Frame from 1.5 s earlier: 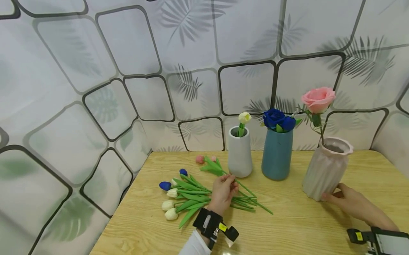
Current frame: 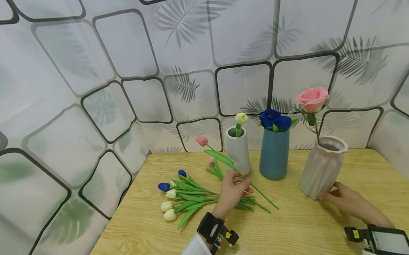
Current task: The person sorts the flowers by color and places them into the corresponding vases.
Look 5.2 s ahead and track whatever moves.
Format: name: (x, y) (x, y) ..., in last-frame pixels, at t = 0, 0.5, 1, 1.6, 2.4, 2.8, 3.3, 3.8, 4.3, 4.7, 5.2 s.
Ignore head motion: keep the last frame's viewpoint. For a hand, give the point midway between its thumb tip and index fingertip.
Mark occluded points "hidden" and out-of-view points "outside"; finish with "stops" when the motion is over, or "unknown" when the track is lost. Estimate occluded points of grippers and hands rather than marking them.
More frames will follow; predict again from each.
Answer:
dark pink tulip: (229, 163) (232, 162) (247, 173) (263, 214) (293, 210) (297, 200) (317, 177) (335, 156) (344, 115) (336, 139) (346, 140)
left hand: (249, 178) (253, 179) (262, 186) (278, 196) (312, 189) (315, 179) (325, 162) (333, 152) (332, 144) (325, 151) (307, 168)

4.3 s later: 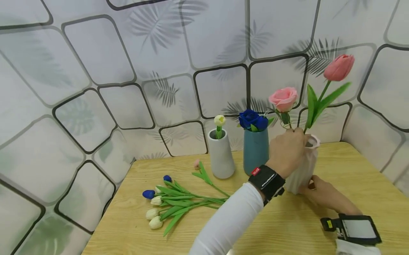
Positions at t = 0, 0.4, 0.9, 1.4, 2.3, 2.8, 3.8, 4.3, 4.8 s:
dark pink tulip: (315, 112) (310, 135) (319, 135) stops
light pink tulip: (208, 181) (208, 181) (208, 181) (208, 181) (207, 179) (207, 179) (209, 175) (213, 178) (219, 180)
left hand: (305, 140) (299, 147) (284, 164) (237, 171) (222, 187) (226, 190) (226, 175) (228, 176) (237, 178)

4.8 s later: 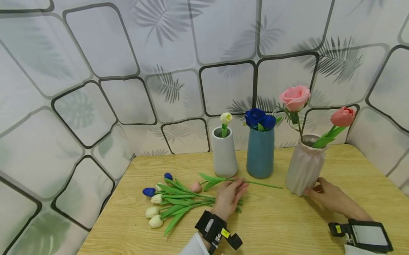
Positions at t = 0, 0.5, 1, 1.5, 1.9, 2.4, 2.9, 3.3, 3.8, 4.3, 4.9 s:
light pink tulip: (222, 180) (234, 177) (253, 180) (273, 187) (271, 166) (281, 157) (297, 146) (308, 138) stops
left hand: (241, 178) (254, 179) (271, 181) (291, 176) (292, 153) (297, 146) unknown
right hand: (308, 182) (308, 182) (308, 182) (308, 182) (308, 183) (308, 184) (308, 184) (307, 183) (308, 184) (304, 197) (292, 194)

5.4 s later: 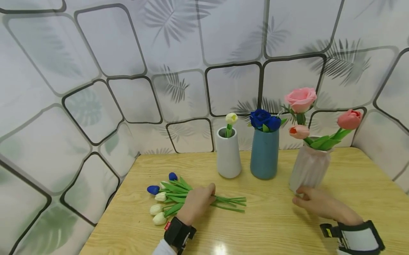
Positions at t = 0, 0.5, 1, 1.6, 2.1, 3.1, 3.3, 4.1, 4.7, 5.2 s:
blue tulip: (188, 188) (193, 188) (195, 188) (196, 184) (195, 184) (202, 182) (203, 183) (202, 164) (222, 178) (238, 168)
left hand: (214, 197) (221, 194) (221, 195) (220, 185) (211, 182) (212, 183) (215, 183) (222, 170) (243, 165) (255, 145)
right hand: (293, 195) (293, 195) (293, 195) (292, 196) (283, 197) (268, 188) (271, 181) (273, 167) stops

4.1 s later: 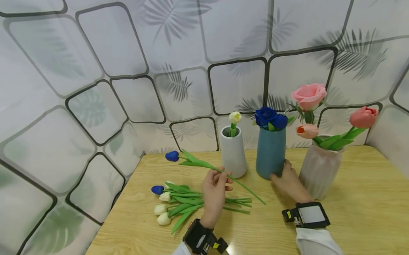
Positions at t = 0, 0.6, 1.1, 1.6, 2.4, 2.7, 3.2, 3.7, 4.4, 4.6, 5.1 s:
blue tulip: (206, 165) (225, 179) (241, 170) (264, 140) (283, 116) (279, 124) stops
left hand: (226, 171) (247, 166) (259, 146) (271, 134) (274, 124) (272, 128) (261, 148) (243, 168) (215, 172) (211, 190) (211, 195)

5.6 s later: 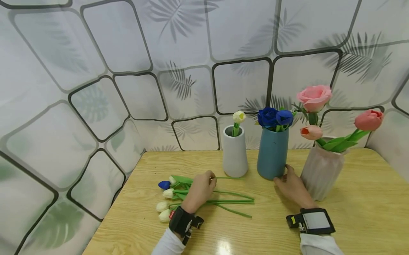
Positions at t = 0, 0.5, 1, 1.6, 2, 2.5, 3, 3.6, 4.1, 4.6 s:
blue tulip: (189, 181) (190, 180) (191, 178) (192, 169) (199, 166) (213, 169) (230, 175) (240, 160) (246, 147) hidden
left hand: (216, 179) (207, 171) (204, 172) (208, 169) (219, 169) (235, 171) (247, 160) (257, 147) (264, 139) unknown

